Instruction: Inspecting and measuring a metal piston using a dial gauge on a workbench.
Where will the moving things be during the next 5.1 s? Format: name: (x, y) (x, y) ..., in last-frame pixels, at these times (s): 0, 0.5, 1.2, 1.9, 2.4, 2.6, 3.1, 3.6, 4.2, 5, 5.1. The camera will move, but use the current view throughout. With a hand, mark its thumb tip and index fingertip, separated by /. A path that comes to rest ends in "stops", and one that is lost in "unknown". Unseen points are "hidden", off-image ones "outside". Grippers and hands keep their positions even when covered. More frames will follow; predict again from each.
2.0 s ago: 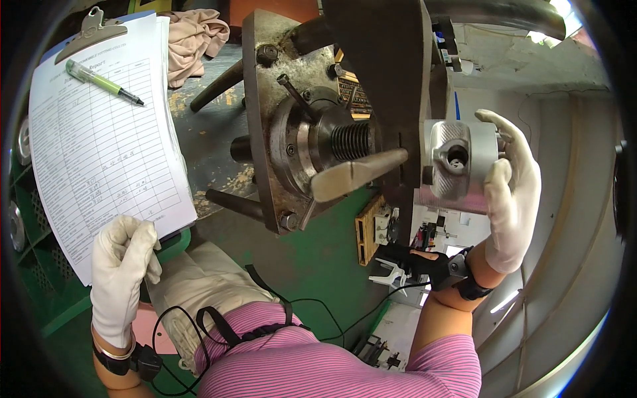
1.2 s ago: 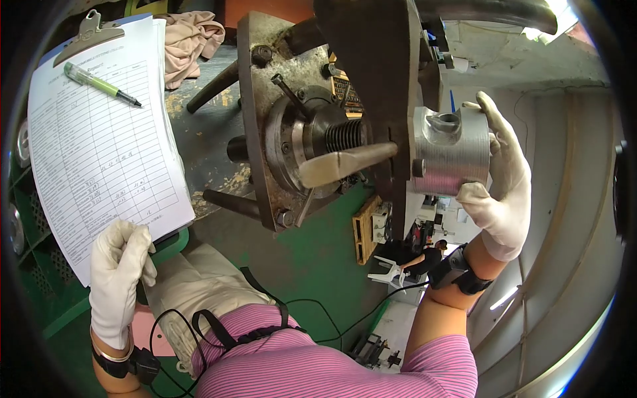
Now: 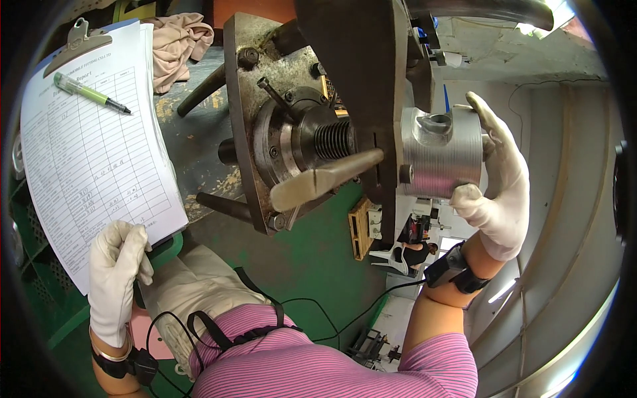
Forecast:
silver metal piston: (443, 151) (441, 157) (438, 158) (422, 151) (368, 87) (332, 92) (334, 121) (263, 109) (287, 108) (291, 111) (259, 108)
left hand: (136, 225)/(140, 246) (135, 230)/(140, 251) (131, 238)/(138, 259) (219, 350)/(194, 361) (303, 207)/(421, 37) (266, 265)/(379, 14) (299, 244)/outside (271, 219)/outside (285, 215)/outside unknown
right hand: (443, 200)/(470, 102) (461, 181)/(467, 109) (463, 160)/(465, 121) (428, 192)/(467, 109) (399, 221)/(396, 184) (330, 236)/(306, 216) (260, 258)/(237, 256) (232, 245)/(211, 239) (230, 246)/(213, 241) (232, 231)/(215, 226) (231, 231)/(214, 226)

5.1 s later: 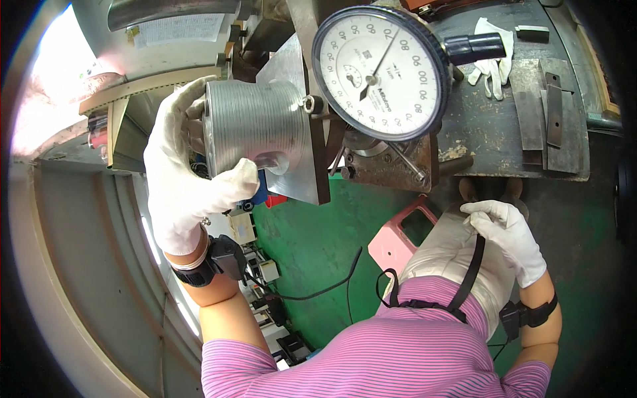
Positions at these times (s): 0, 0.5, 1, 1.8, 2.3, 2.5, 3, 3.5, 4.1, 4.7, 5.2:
dial gauge on its bracket arm: (380, 74) (380, 74) (380, 74) (380, 74) (380, 74) (424, 94) (432, 109) (440, 144) (439, 153) (456, 168) (418, 132)
left hand: (251, 160)/(201, 84) (249, 153)/(200, 88) (239, 148)/(201, 88) (155, 249)/(157, 179) (331, 117)/(421, 156) (312, 108)/(409, 130) (340, 124)/(390, 105) (337, 148)/(397, 127) (363, 165)/(390, 153) (372, 181)/(403, 160) (426, 199)/(440, 181)
right hand: (472, 222)/(464, 208) (476, 217)/(467, 206) (477, 217)/(469, 207) (555, 173)/(541, 166) outside outside outside outside outside outside (343, 27)/(390, 8)

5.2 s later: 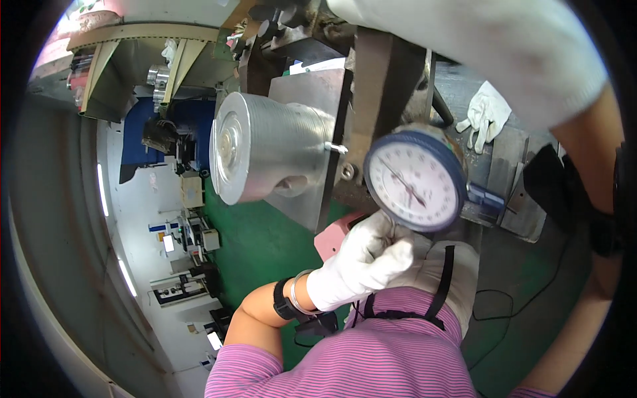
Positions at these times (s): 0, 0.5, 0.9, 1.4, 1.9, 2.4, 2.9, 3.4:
dial gauge on its bracket arm: (414, 181) (397, 129) (406, 132) (416, 128) (418, 141) (431, 144) (408, 135) (409, 133)
left hand: (404, 233)/(414, 216) (419, 283)/(431, 248) (409, 286)/(426, 259) (381, 271)/(387, 211) (396, 208)/(406, 174) (404, 206)/(412, 184) (413, 206)/(405, 162) (413, 220)/(384, 136)
right hand: (400, 84)/(445, 88) (414, 153)/(448, 159) (414, 146)/(449, 151) (389, 135)/(422, 138) (390, 121)/(423, 123) (370, 108)/(403, 107) (377, 120)/(404, 121) (376, 120)/(403, 121)

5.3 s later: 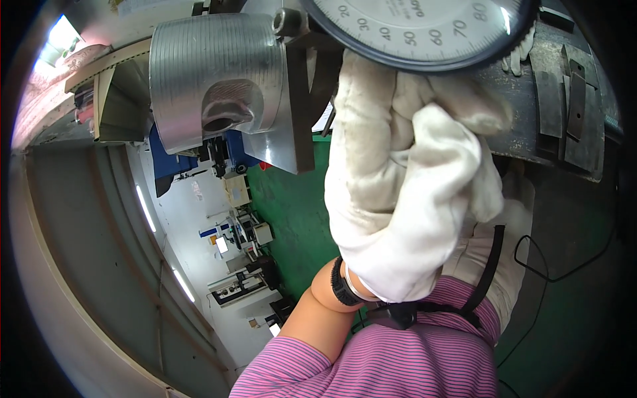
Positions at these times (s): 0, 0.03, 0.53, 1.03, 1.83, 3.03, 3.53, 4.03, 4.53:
dial gauge on its bracket arm: (420, 20) (421, 21) (443, 5) outside hidden (521, 46) (538, 47) hidden outside
left hand: (461, 133)/(381, 41) (460, 131)/(380, 39) (466, 128)/(391, 29) (426, 242)/(444, 175) (299, 175)/(310, 146) (270, 128)/(286, 98) (261, 114)/(274, 91) (248, 120)/(256, 99) (240, 131)/(246, 108)
right hand: (384, 3)/(415, 4) (384, 3)/(415, 4) outside unknown

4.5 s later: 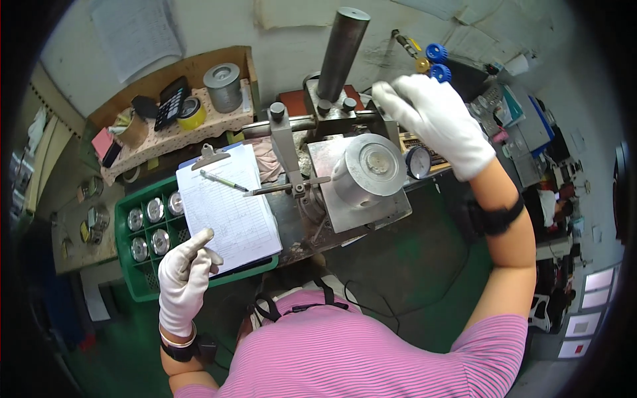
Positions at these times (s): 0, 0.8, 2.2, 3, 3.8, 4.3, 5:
silver metal piston: (369, 170) (376, 169) (221, 64) (217, 69) stops
left hand: (203, 259)/(205, 233) (379, 196)/(352, 130) (237, 66)/(208, 52) (207, 238)/(199, 241) (214, 265)/(223, 284) (241, 277)/(239, 284) (168, 259)/(164, 258)
right hand: (375, 106)/(392, 113) (439, 138)/(423, 129) (337, 290)/(346, 288) (288, 286)/(287, 280) (238, 294)/(218, 279) (255, 275)/(251, 260) (253, 266)/(245, 264)

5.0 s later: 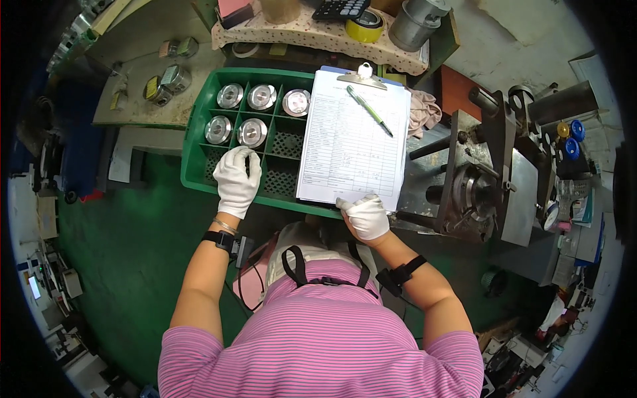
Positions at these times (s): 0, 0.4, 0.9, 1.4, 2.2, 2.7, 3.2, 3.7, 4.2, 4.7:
left hand: (255, 157)/(250, 153) (253, 159)/(250, 157) (251, 160)/(249, 158) (253, 158)/(251, 159) (250, 156)/(251, 158) (249, 156)/(251, 159) (236, 156)/(238, 155) (402, 255)/(381, 256) (461, 296)/(459, 292) (453, 274)/(440, 281)
right hand: (346, 211)/(340, 205) (343, 213)/(340, 202) (345, 212)/(342, 201) (345, 210)/(342, 201) (347, 209)/(341, 200) (346, 210)/(341, 202) (389, 249)/(388, 246) (453, 251)/(451, 247) (472, 244)/(470, 238) (494, 196)/(494, 191)

